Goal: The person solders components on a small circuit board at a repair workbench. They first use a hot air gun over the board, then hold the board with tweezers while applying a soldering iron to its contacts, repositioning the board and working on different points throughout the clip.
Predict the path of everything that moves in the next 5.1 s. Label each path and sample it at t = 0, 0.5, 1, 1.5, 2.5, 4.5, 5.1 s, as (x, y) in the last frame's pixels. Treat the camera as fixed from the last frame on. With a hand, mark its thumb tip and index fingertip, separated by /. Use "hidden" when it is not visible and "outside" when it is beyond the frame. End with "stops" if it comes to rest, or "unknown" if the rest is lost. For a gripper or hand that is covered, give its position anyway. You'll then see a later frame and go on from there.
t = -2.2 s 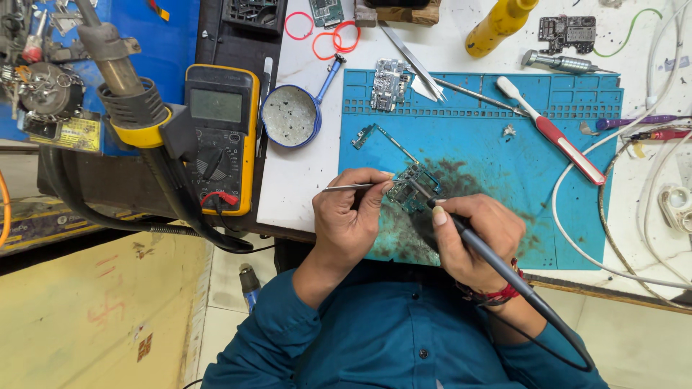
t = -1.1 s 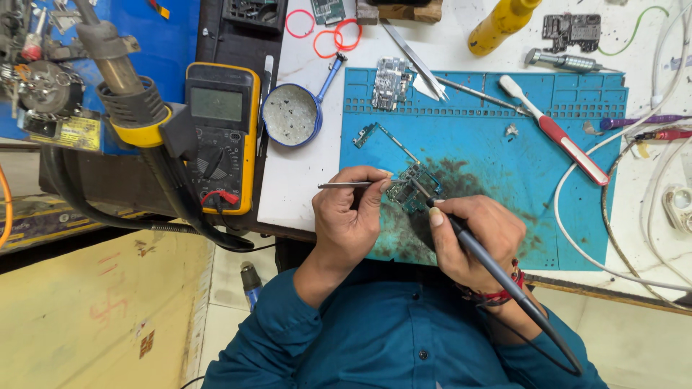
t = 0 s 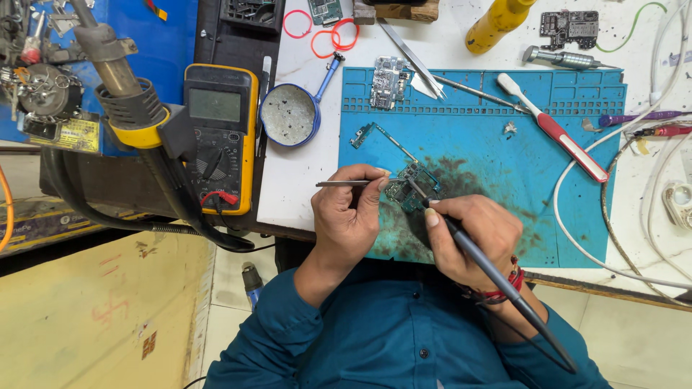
black soldering iron: (479, 256) (482, 255) (482, 256) (500, 240) (497, 237) (485, 245) (487, 246)
metal tweezers: (355, 183) (356, 183) (360, 187) (369, 206) (371, 212) (364, 210) (365, 210)
left hand: (384, 178)/(381, 172) (385, 178)/(382, 171) (389, 183)/(384, 174) (393, 199)/(389, 188) stops
right hand: (433, 208)/(439, 206) (435, 207)/(442, 207) (435, 208)/(443, 207) (457, 202)/(458, 199) (446, 198)/(448, 199) (440, 202)/(447, 204) (440, 203)/(448, 207)

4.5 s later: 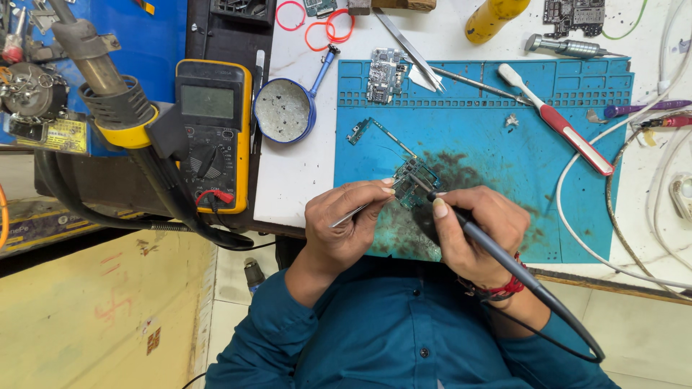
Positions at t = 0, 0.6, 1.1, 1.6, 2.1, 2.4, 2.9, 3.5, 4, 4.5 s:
black soldering iron: (487, 241) (488, 242) (487, 244) (486, 245) (485, 243) (483, 245) (468, 231) (434, 220) (460, 223) (480, 241)
metal tweezers: (362, 206) (363, 206) (362, 206) (362, 206) (362, 205) (362, 204) (339, 193) (330, 225) (344, 168) (353, 173)
left hand: (389, 195)/(386, 189) (390, 195)/(387, 189) (389, 195)/(386, 189) (390, 195)/(387, 189) (388, 195)/(385, 189) (389, 193)/(384, 187) (363, 186)/(357, 181) (352, 211)/(346, 199) (373, 165)/(371, 158) (381, 170)/(379, 165)
right hand: (440, 197)/(447, 200) (440, 198)/(448, 202) (440, 198)/(446, 202) (437, 200)/(444, 201) (437, 198)/(444, 199) (436, 199)/(442, 200) (428, 194)/(438, 176) (405, 201)/(419, 169) (432, 189)/(457, 166) (430, 203)/(435, 195)

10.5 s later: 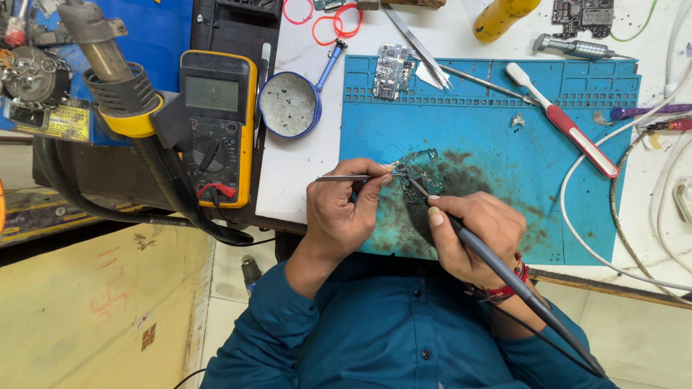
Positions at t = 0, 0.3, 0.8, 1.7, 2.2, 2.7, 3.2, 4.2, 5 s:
black soldering iron: (482, 250) (482, 250) (481, 249) (482, 252) (481, 252) (480, 251) (461, 229) (441, 220) (446, 223)
metal tweezers: (358, 177) (358, 178) (358, 178) (358, 177) (358, 178) (357, 178) (352, 176) (255, 138) (243, 146)
left hand: (387, 174)/(382, 166) (387, 174)/(382, 166) (387, 175)/(382, 167) (386, 173)/(383, 167) (387, 174)/(382, 166) (387, 174)/(383, 166) (384, 173)/(378, 165) (279, 123)/(270, 117) (268, 130)/(256, 127)
right hand: (434, 206)/(437, 201) (434, 206)/(437, 200) (436, 205)/(437, 200) (435, 204)/(438, 201) (438, 205)/(442, 202) (437, 204)/(439, 201) (427, 190)/(440, 166) (409, 200)/(426, 166) (411, 201)/(430, 168)

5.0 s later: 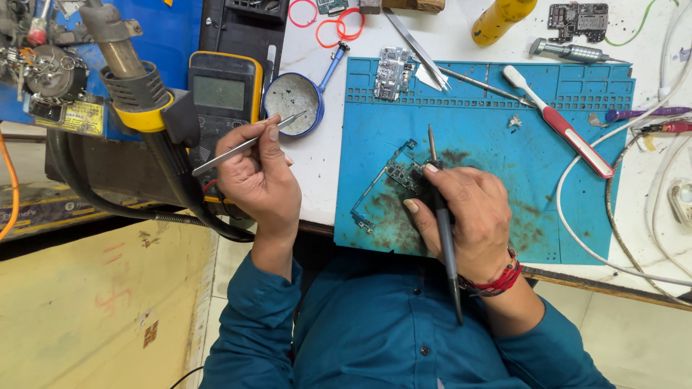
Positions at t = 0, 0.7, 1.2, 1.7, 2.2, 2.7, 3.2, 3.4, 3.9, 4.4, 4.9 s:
black soldering iron: (444, 221) (491, 222) (486, 231) stops
metal tweezers: (249, 144) (355, 176) (354, 170) stops
left hand: (273, 128)/(261, 126) (385, 173)/(382, 167) (383, 169)/(378, 163) stops
right hand: (411, 200)/(429, 168) (451, 192)/(463, 177) (442, 199)/(447, 193) stops

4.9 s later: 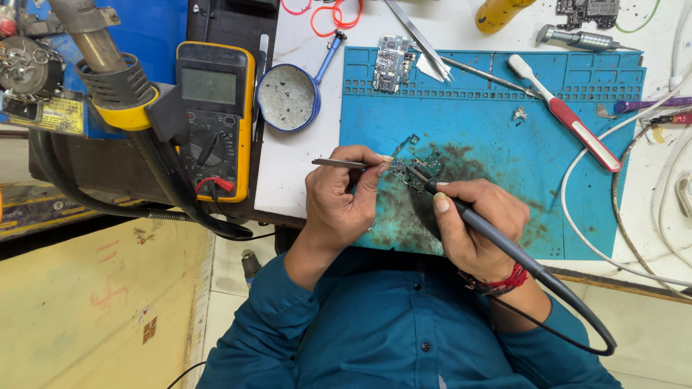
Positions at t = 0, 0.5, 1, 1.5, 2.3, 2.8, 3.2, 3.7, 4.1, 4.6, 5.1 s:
black soldering iron: (484, 228) (484, 230) (484, 232) (482, 232) (478, 228) (443, 207) (479, 215) (486, 222) (485, 224) (482, 225) (487, 219)
right hand: (441, 192)/(447, 188) (440, 195)/(446, 194) (440, 195)/(446, 196) (440, 195)/(446, 194) (445, 187)/(447, 168) (419, 191)/(431, 161) (446, 183)/(459, 166) (443, 188)/(447, 181) (445, 190)/(449, 186) (445, 190)/(449, 188) (451, 183)/(469, 174)

